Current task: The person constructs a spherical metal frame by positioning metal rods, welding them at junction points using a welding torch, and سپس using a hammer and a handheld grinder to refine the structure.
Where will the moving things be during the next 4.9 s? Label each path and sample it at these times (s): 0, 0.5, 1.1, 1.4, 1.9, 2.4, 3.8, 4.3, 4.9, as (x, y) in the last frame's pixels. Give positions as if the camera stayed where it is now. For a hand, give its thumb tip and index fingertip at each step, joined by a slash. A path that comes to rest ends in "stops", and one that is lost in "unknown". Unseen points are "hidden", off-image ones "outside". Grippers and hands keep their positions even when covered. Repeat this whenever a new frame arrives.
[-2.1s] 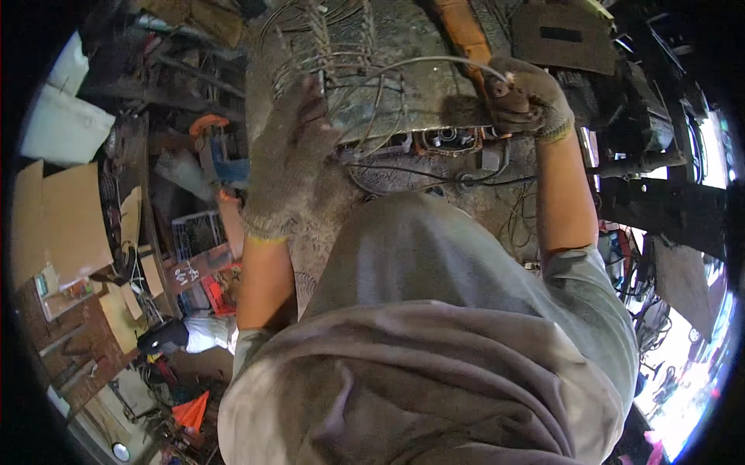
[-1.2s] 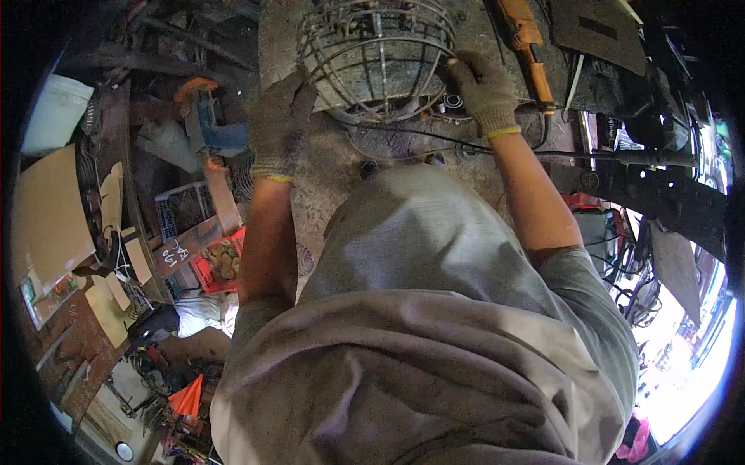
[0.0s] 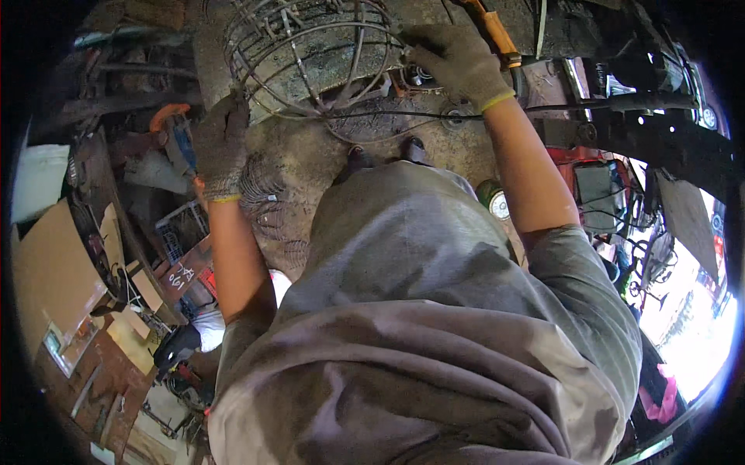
curved gray metal rod: (317, 28) (300, 14) (307, 13) (311, 13) (301, 12) (303, 13) (310, 25) (299, 24) (300, 27)
left hand: (244, 111)/(236, 97) (244, 100)/(230, 89) (248, 98)/(239, 80) (245, 98)/(241, 84) (242, 97)/(234, 84) (243, 92)/(236, 83) (252, 87)/(242, 78) (252, 88)/(243, 79) (246, 91)/(240, 82)
right hand: (413, 49)/(411, 30) (400, 34)/(401, 22) (407, 29)/(411, 21) (408, 30)/(413, 20) (481, 2)/outside (399, 32)/(404, 19) (409, 35)/(415, 28) unknown

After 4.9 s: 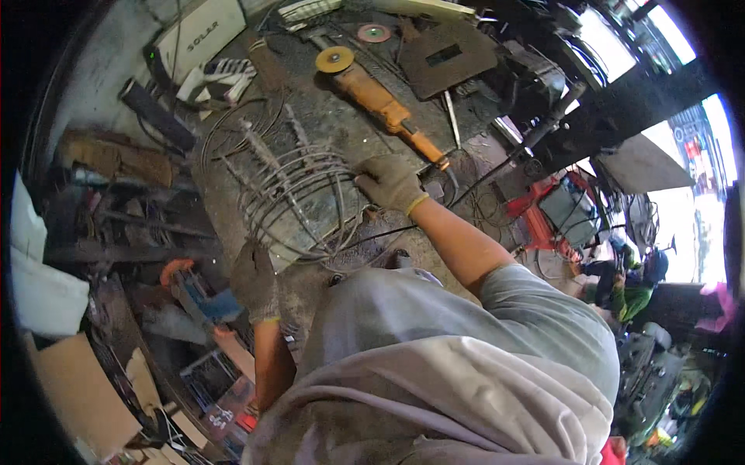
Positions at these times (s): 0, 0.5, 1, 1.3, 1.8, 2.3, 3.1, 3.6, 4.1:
curved gray metal rod: (291, 191) (294, 187) (192, 145) (234, 106) (229, 111) (239, 105) (265, 126) stops
curved rusty metal rod: (229, 110) (229, 110) (229, 110) hidden hidden hidden (245, 106) (244, 105) (242, 40)
left hand: (261, 247)/(252, 239) (265, 247)/(256, 241) (184, 215)/(186, 215) (204, 172)/(207, 180) (210, 164)/(203, 163) (210, 152)/(205, 151) (225, 149)/(229, 138) (210, 122)/(214, 107) (179, 127)/(186, 124)

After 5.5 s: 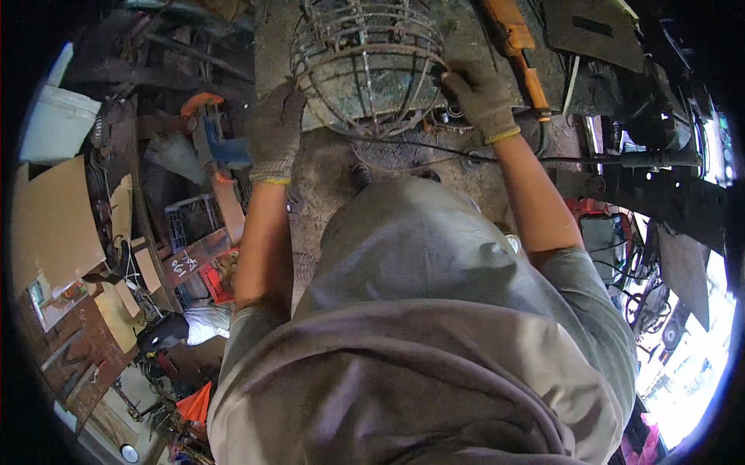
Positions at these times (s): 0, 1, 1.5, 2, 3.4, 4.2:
right hand: (446, 75)/(448, 62) (488, 58)/(480, 48) (464, 72)/(460, 64) (450, 78)/(454, 69) (456, 78)/(461, 73) (455, 80)/(459, 74)

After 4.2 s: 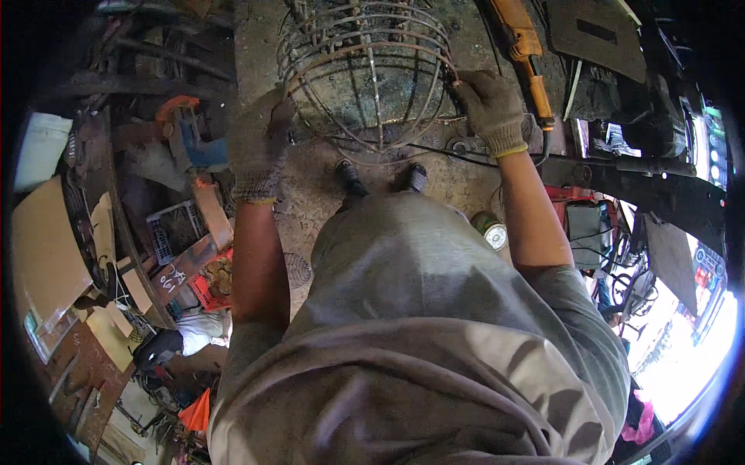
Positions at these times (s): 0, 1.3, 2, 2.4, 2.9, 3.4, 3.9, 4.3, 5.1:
right hand: (456, 84)/(459, 75) (456, 86)/(458, 77) (454, 88)/(459, 78) (459, 85)/(461, 75) (457, 87)/(458, 78) (493, 75)/(477, 61) (458, 85)/(459, 74) (456, 85)/(457, 77) (463, 83)/(461, 76)

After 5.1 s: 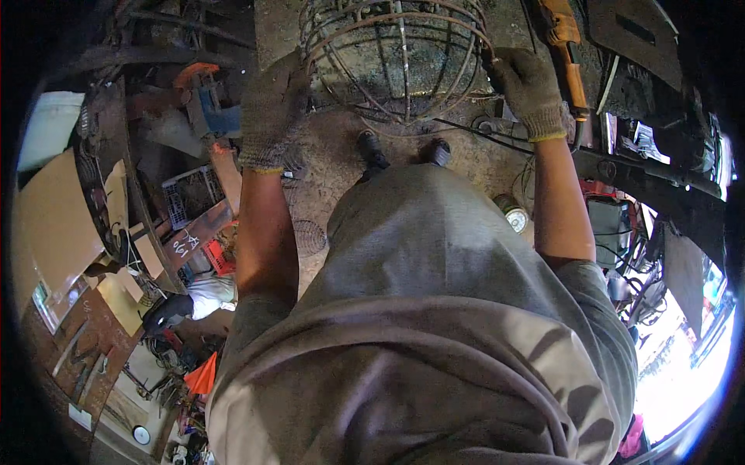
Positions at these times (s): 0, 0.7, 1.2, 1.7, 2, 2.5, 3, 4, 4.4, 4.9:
curved rusty metal rod: (398, 15) (400, 16) (398, 19) (398, 22) (397, 22) (398, 22) (399, 22) (377, 35) (371, 24) (391, 27)
welding electrode holder: (675, 176) (675, 176) (675, 176) (675, 176) (675, 176) (675, 176) (675, 176) (675, 176) (678, 175) (693, 155)
left hand: (308, 72)/(297, 55) (307, 72)/(298, 58) (308, 71)/(297, 60) (307, 69)/(300, 60) (307, 70)/(298, 63) (306, 71)/(299, 65) (310, 67)/(301, 62) (301, 81)/(291, 69) (291, 74)/(286, 63) (300, 72)/(295, 61)
right hand: (496, 62)/(495, 54) (493, 61)/(494, 53) (494, 62)/(494, 56) (494, 65)/(494, 56) (493, 65)/(493, 57) (493, 66)/(492, 58) (493, 65)/(493, 57) (645, 156)/(656, 164) (651, 160)/(655, 178) (683, 172)/(679, 177)

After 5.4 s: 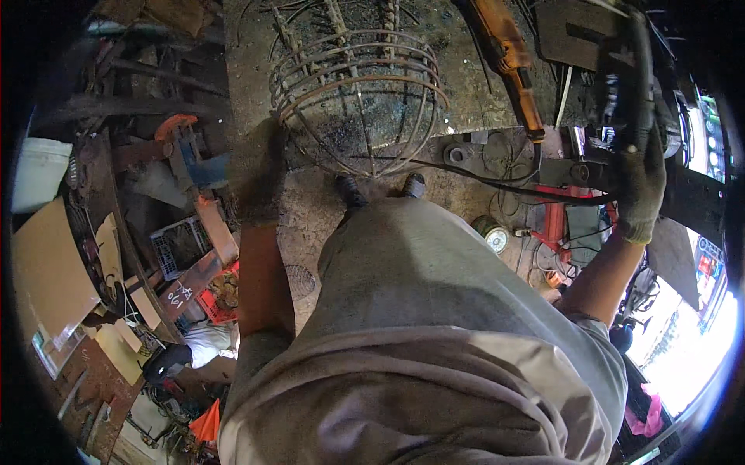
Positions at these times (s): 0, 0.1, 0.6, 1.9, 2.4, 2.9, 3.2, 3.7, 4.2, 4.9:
welding electrode holder: (638, 87) (612, 79) (546, 67) (521, 65) (525, 65) (521, 64) (527, 67) (527, 64) (525, 61) (519, 60)
right hand: (625, 140)/(638, 119) (610, 137)/(624, 107) (553, 124)/(570, 76) (537, 123)/(553, 73) (537, 123)/(555, 75) (535, 118)/(550, 83) (535, 125)/(554, 96) (544, 117)/(560, 73) (539, 119)/(553, 68) (535, 117)/(550, 99)

